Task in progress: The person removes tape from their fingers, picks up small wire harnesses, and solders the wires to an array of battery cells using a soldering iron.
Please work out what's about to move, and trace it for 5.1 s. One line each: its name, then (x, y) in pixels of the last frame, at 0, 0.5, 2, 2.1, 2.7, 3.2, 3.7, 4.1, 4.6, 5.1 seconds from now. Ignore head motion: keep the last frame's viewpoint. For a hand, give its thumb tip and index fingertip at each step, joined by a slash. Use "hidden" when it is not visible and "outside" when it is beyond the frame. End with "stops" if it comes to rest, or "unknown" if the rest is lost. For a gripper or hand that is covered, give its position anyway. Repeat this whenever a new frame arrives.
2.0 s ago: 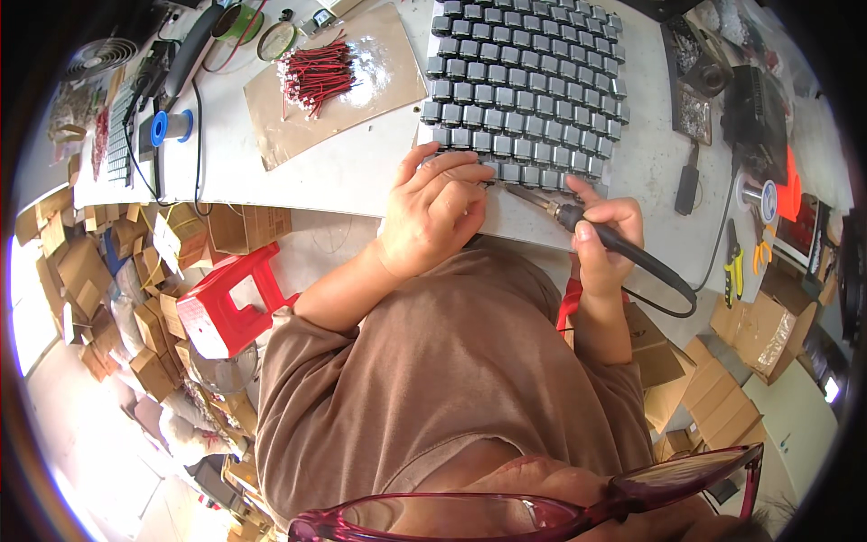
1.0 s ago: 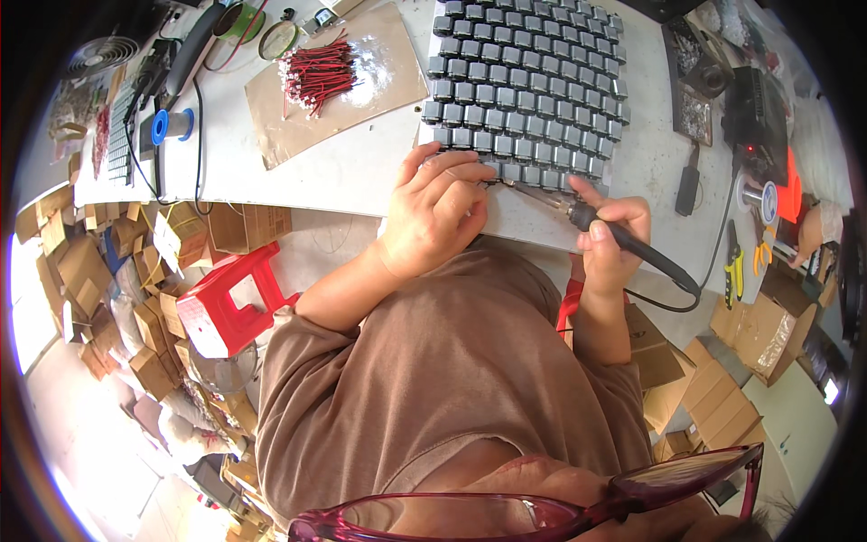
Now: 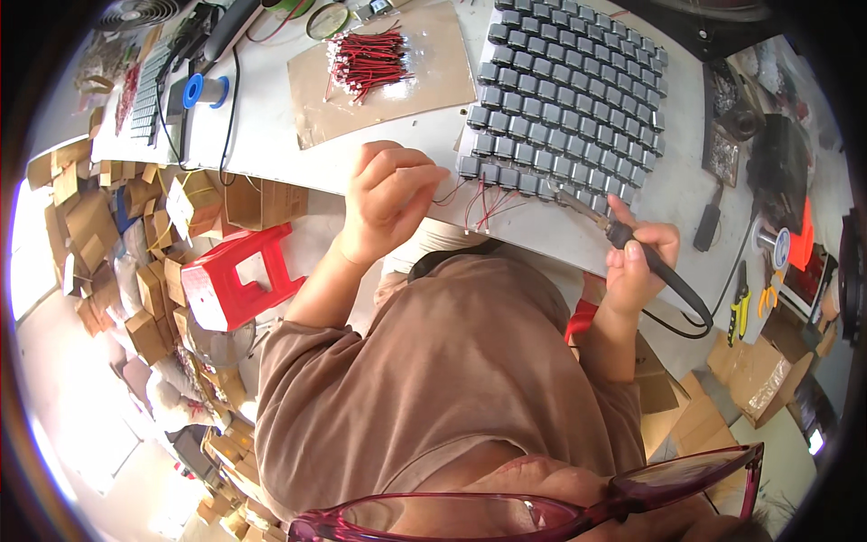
black-handled soldering iron: (633, 244) (634, 244) (631, 252) (627, 259) (613, 261) (611, 260) (622, 262) (620, 257) (628, 254) (636, 259)
red and black wire harness: (499, 210) (497, 209) (511, 194) (509, 198) (520, 201) (521, 201) (522, 200) (522, 198) (511, 214) (511, 214)
red and black wire harness: hidden hidden (415, 120) (415, 120) (415, 120) (415, 120) (415, 120) (415, 120) (436, 129) (487, 196)
left hand: (434, 181)/(448, 171) (467, 234)/(497, 227) (489, 215)/(510, 202) (485, 214)/(508, 202) (510, 206)/(514, 203) (508, 204)/(515, 206) (510, 204)/(517, 206) (510, 206)/(519, 202) (417, 133)/(424, 124) (498, 192)/(501, 184)
right hand: (636, 236)/(643, 232) (635, 234)/(644, 232) (626, 244)/(639, 240) (620, 248)/(634, 244) (601, 255)/(618, 248) (597, 253)/(615, 245) (614, 249)/(629, 246) (617, 248)/(629, 242) (632, 247)/(641, 243) (633, 249)/(645, 244)

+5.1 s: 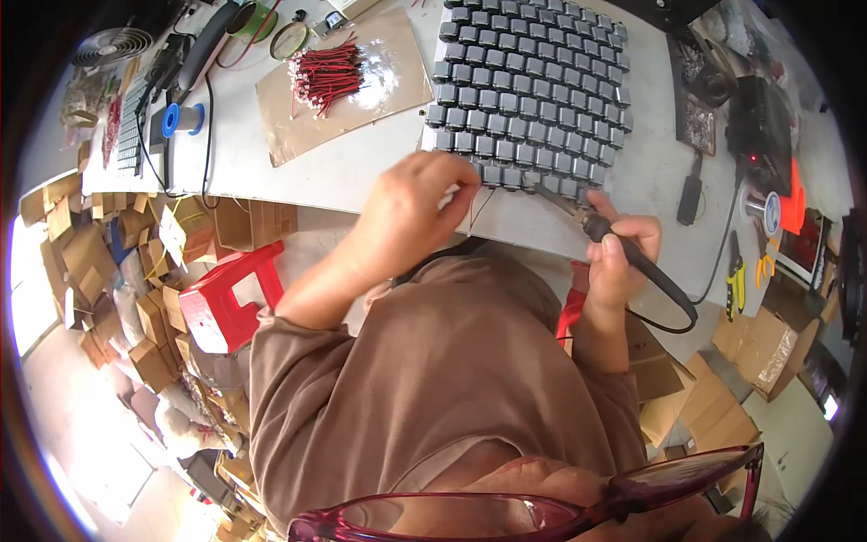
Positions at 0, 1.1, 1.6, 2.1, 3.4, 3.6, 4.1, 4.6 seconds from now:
black-handled soldering iron: (615, 241) (597, 245) (592, 245) (604, 245) (605, 248) (612, 245) (616, 241) (617, 237)
red and black wire harness: (452, 194) (473, 200) (473, 201) (475, 200) (491, 202) (493, 200) (508, 199) (491, 208)
left hand: (464, 189)/(466, 180) (488, 192)/(486, 182) (487, 191)/(485, 183) (490, 192)/(487, 183) (499, 196)/(503, 188) (501, 193)/(504, 187) (515, 197)/(512, 178) (299, 93)/(290, 80)
right hand: (611, 231)/(623, 225) (585, 238)/(603, 229) (578, 236)/(597, 230) (594, 235)/(611, 230) (595, 237)/(612, 232) (604, 236)/(619, 231) (617, 234)/(626, 229) (619, 230)/(627, 226)

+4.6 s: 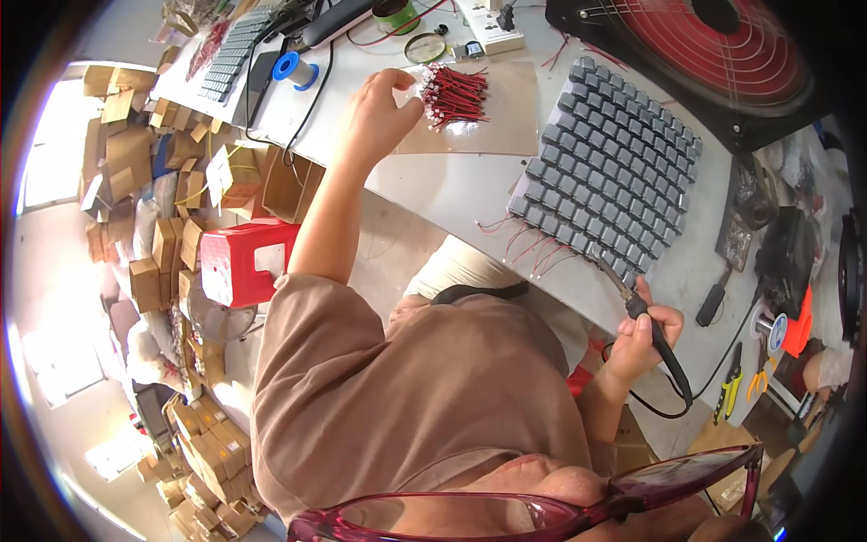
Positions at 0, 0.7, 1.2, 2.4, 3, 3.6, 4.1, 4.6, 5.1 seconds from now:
red and black wire harness: (419, 89) (505, 184) (551, 256) (550, 256) (549, 256) (554, 258) (564, 262) stops
left hand: (416, 97)/(411, 82) (520, 187)/(527, 176) (562, 257)/(567, 252) (563, 256)/(565, 254) (563, 255)/(565, 253) (563, 254)/(566, 252) (572, 262)/(576, 259) stops
right hand: (647, 313)/(654, 312) (644, 310)/(652, 310) (638, 316)/(649, 318) (628, 312)/(642, 315) (629, 312)/(642, 315) (643, 315)/(653, 319) (640, 317)/(651, 319) (636, 316)/(648, 319) (644, 317)/(655, 319)

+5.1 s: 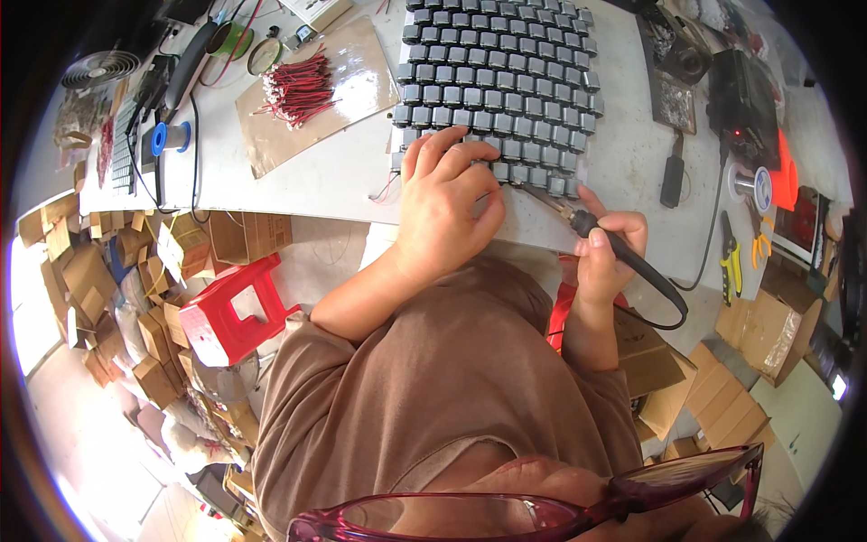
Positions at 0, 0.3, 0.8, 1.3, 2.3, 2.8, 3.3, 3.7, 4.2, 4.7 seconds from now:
red and black wire harness: hidden hidden hidden hidden (298, 76) (462, 184) (496, 195) stops
left hand: (492, 193)/(491, 192) (493, 193)/(489, 191) (493, 194)/(494, 190) (494, 193)/(493, 187) (303, 73)/(302, 65) (480, 178)/(481, 169) (506, 195)/(505, 190) stops
right hand: (597, 223)/(611, 221) (595, 224)/(611, 222) (596, 224)/(610, 224) (605, 222)/(614, 218) (614, 222)/(620, 218) (615, 224)/(624, 221) (606, 232)/(620, 229) (600, 232)/(616, 227) (604, 233)/(618, 231) (605, 215)/(617, 208)

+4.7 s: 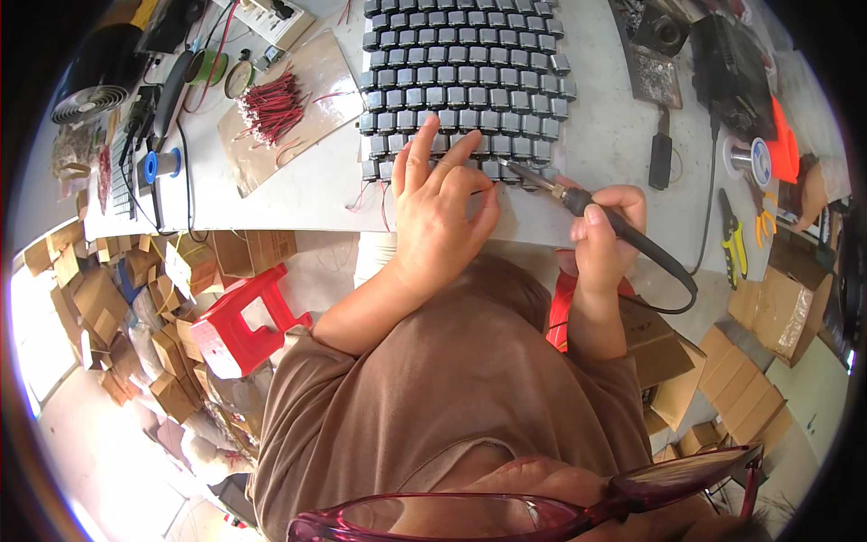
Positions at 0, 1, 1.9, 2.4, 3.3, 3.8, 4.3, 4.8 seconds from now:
black-handled soldering iron: (601, 215) (590, 227) (599, 223) (598, 215) (609, 213) (620, 226) (607, 229) (606, 228)
red and black wire harness: (478, 194) (490, 189) (495, 188) (493, 194) (489, 204) hidden hidden hidden
red and black wire harness: hidden hidden hidden hidden (293, 132) (492, 195) stops
left hand: (482, 190)/(479, 187) (470, 190)/(474, 190) (473, 188)/(476, 190) (475, 190)/(474, 188) (310, 134)/(307, 129) (498, 192)/(497, 185) (491, 192)/(485, 187) (489, 193)/(487, 186)
right hand: (587, 202)/(600, 194) (575, 216)/(592, 209) (586, 212)/(600, 204) (594, 206)/(603, 202) (608, 205)/(613, 198) (615, 216)/(622, 208) (592, 218)/(608, 209) (591, 217)/(605, 209)

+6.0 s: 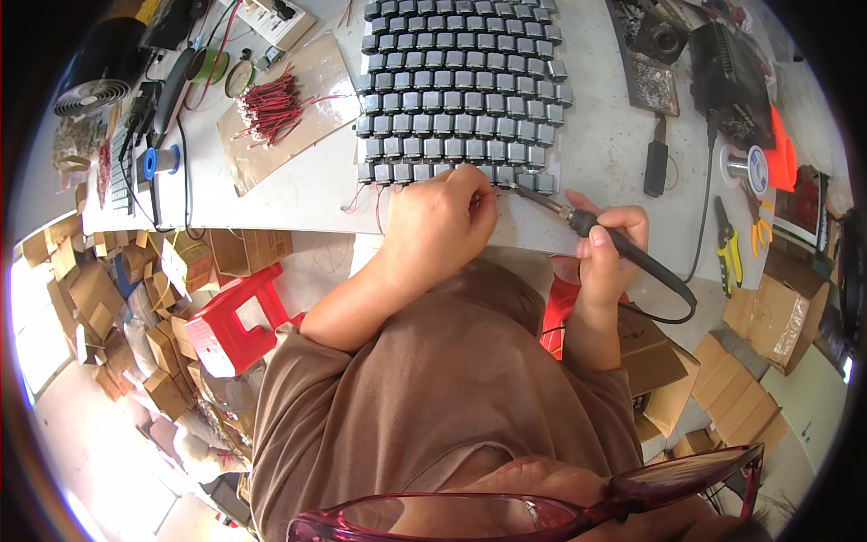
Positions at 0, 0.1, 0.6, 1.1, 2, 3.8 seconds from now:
black-handled soldering iron: (606, 236) (608, 236) (614, 239) (612, 240) (608, 244) (601, 264)
right hand: (596, 224)/(608, 217) (600, 224)/(611, 219) (610, 226)/(621, 221) (603, 229)/(614, 221) (597, 234)/(610, 227) (593, 251)/(608, 247)

